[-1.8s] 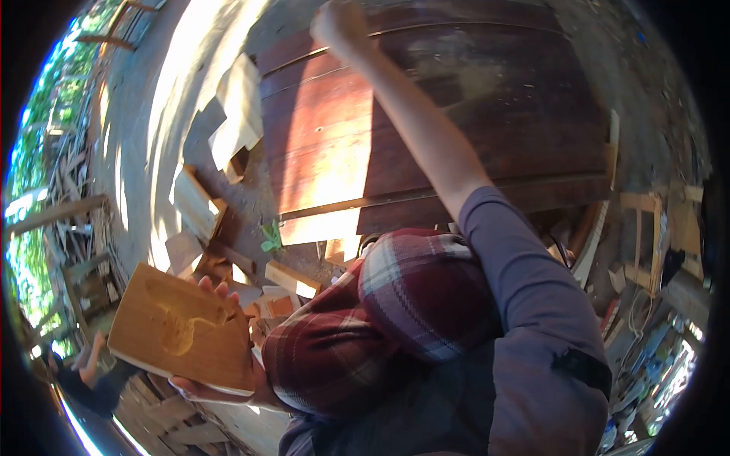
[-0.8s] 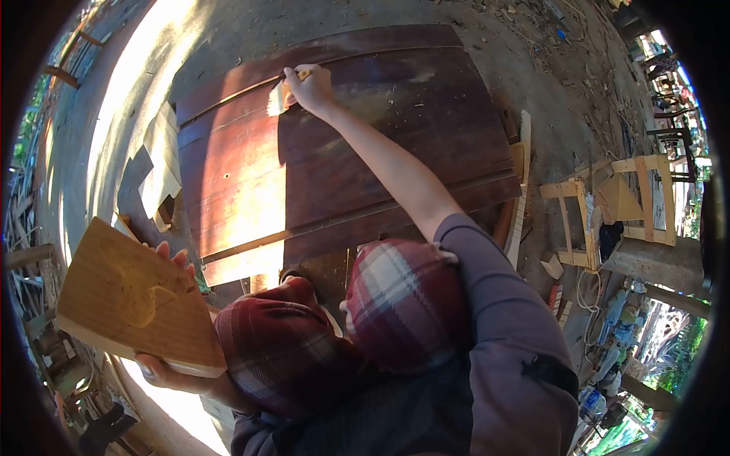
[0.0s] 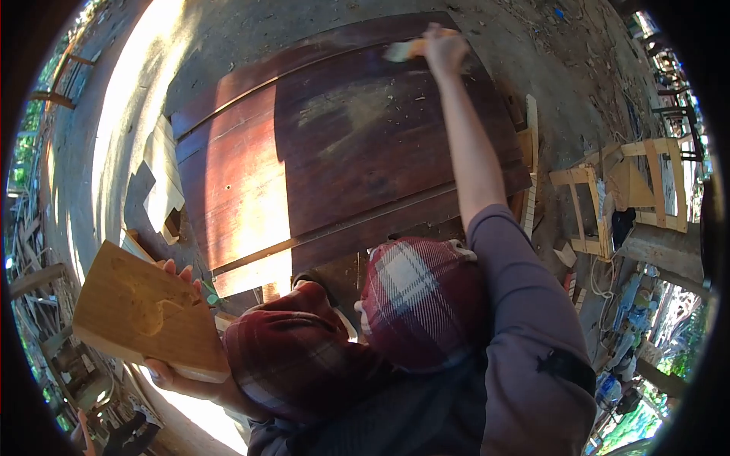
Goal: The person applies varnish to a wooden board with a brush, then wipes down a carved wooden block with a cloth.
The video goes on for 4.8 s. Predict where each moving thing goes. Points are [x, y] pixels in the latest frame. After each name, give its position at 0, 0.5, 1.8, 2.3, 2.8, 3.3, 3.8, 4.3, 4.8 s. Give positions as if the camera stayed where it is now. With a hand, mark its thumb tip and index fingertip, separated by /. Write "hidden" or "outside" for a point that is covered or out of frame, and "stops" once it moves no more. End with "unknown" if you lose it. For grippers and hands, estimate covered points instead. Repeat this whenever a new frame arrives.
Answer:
paintbrush with orange handle: [413, 49] [452, 38] [288, 101] [539, 83] [452, 90] [457, 82] [438, 83] [408, 75] [478, 100]
right hand: [430, 25]/[428, 37] [476, 22]/[472, 33] [290, 74]/[295, 81] [531, 53]/[528, 62] [465, 68]/[463, 76] [479, 66]/[473, 69] [467, 64]/[460, 67] [407, 66]/[415, 72] [474, 59]/[474, 72]

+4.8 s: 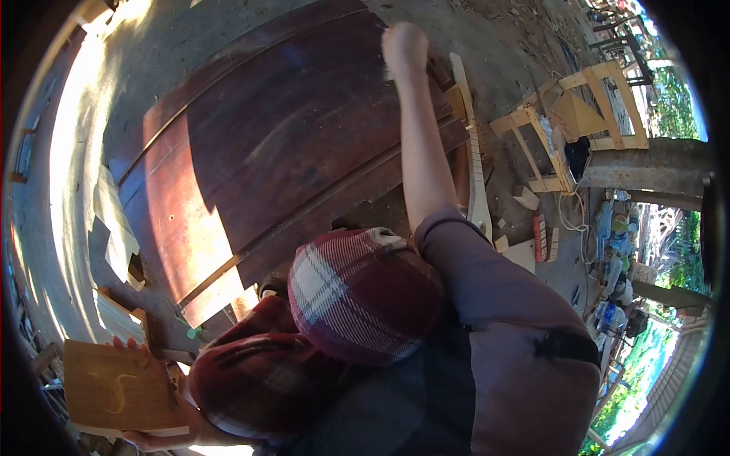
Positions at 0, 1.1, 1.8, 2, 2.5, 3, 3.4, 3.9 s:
carved wooden block: hidden [115, 365] [113, 353] [110, 361] [123, 396] [133, 414] [111, 385] [121, 374]
paintbrush with orange handle: [389, 66] [290, 156] [339, 140] [468, 104] [444, 110] [178, 91] [96, 164] [195, 66]
right hand: [375, 28]/[378, 40] [296, 128]/[298, 135] [357, 115]/[354, 118] [482, 82]/[477, 90] [467, 84]/[462, 90] [169, 63]/[183, 69] [81, 153]/[88, 155] [186, 44]/[196, 45]

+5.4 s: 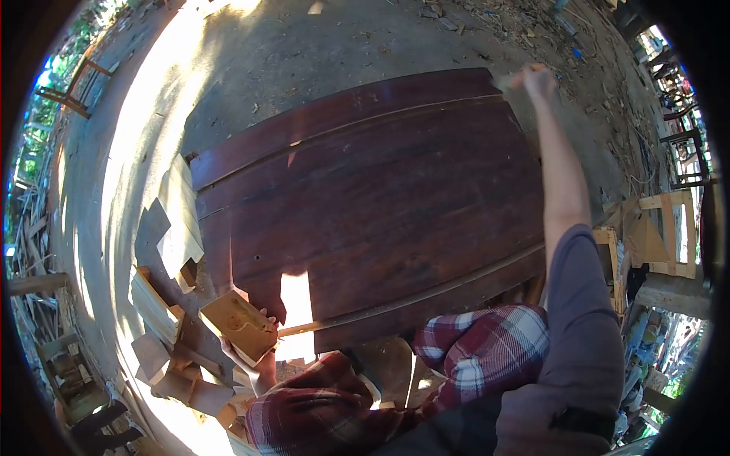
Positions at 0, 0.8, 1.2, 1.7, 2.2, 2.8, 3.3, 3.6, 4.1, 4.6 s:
carved wooden block: [240, 325] [211, 384] outside outside outside outside outside outside outside [261, 307]
paintbrush with orange handle: [512, 81] [445, 196] [354, 250] [223, 266] [192, 305] [182, 312] [261, 325] [462, 219] hidden hidden
folded reddish-brown sandpaper: hidden [236, 382] hidden hidden hidden hidden hidden outside hidden hidden
left hand: [222, 336]/[240, 306] [199, 392]/[215, 365] outside unknown
right hand: [520, 66]/[520, 69] [461, 161]/[453, 166] [288, 257]/[297, 252] [215, 246]/[223, 253] [183, 316]/[196, 316] [172, 309]/[179, 305] [239, 269]/[250, 281] [528, 214]/[505, 205] [461, 303]/[463, 279] [432, 294]/[437, 273]

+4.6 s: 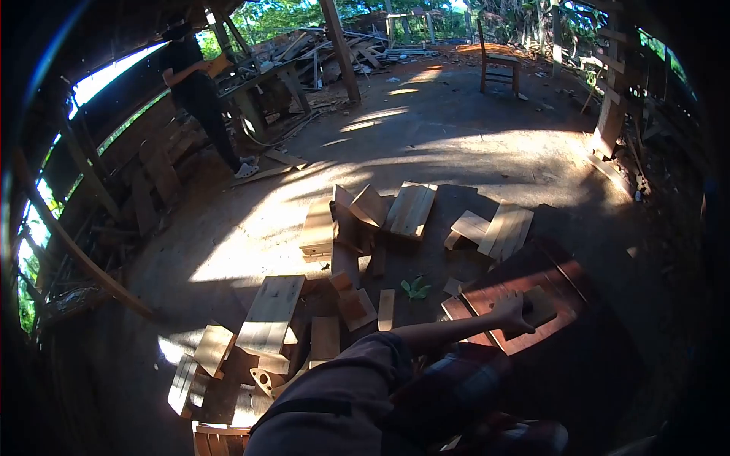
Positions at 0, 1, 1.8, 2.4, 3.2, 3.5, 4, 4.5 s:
carved wooden block: [534, 308] [540, 344] [558, 322] [595, 277] [612, 270] [611, 263] [618, 262] [623, 280]
folded reddish-brown sandpaper: hidden [530, 330] [522, 294] [608, 269] hidden hidden hidden hidden
left hand: [530, 331]/[521, 293] [525, 336]/[534, 320] [514, 301]/[510, 313] [602, 284]/[596, 286] [612, 289]/[598, 291] [611, 279]/[600, 284] [614, 281]/[601, 290] [611, 319]/[614, 298]
right hand: [564, 394]/[567, 395] [531, 367]/[554, 338] [578, 329]/[561, 333] [621, 277]/[625, 269] [634, 285]/[645, 266] [624, 291]/[632, 270] [625, 296]/[632, 279] [634, 297]/[628, 283]

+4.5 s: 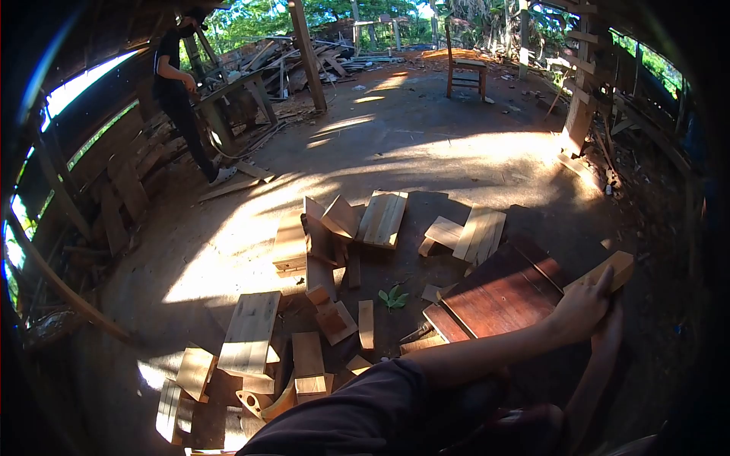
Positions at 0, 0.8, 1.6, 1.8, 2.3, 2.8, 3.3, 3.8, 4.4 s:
carved wooden block: [605, 276] [620, 246] [625, 242] [615, 241] [617, 252] [612, 260] [616, 255] [618, 255] [619, 261]
folded reddish-brown sandpaper: hidden [609, 282] [605, 282] [597, 289] [607, 289] [640, 298] [604, 294] [612, 294] [617, 294]
left hand: [597, 313]/[598, 294] [600, 251]/[599, 228] [604, 252]/[602, 229] [595, 245]/[593, 224] [600, 252]/[597, 232] [590, 241]/[593, 228] [600, 250]/[597, 227] [602, 257]/[594, 223] [601, 260]/[594, 226]
right hand: [616, 290]/[609, 277] [597, 288]/[611, 268] [600, 288]/[608, 267] [593, 291]/[600, 270] [599, 293]/[605, 274] [630, 305]/[636, 282] [598, 302]/[603, 282] [603, 300]/[610, 280] [614, 301]/[618, 281]

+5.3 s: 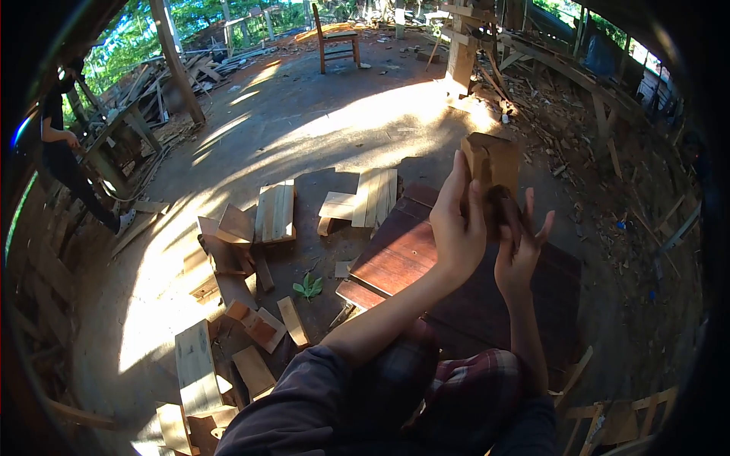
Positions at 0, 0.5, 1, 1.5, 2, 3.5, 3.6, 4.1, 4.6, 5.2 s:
carved wooden block: [493, 177] [495, 182] [500, 195] [501, 224] [495, 250] [502, 208] stops
folded reddish-brown sandpaper: [509, 214] [505, 224] [519, 223] [546, 225] [542, 232] [507, 247] stops
left hand: [474, 184]/[456, 152] [475, 183]/[458, 154] [479, 184]/[470, 153] [485, 193]/[485, 172] [493, 212]/[492, 192] [495, 198]/[481, 165] [495, 198]/[482, 166] [492, 202]/[477, 168] stops
right hand: [506, 224]/[505, 198] [504, 229]/[502, 204] [517, 233]/[514, 210] [542, 236]/[547, 211] [533, 236]/[531, 221] [499, 258]/[501, 229] stops

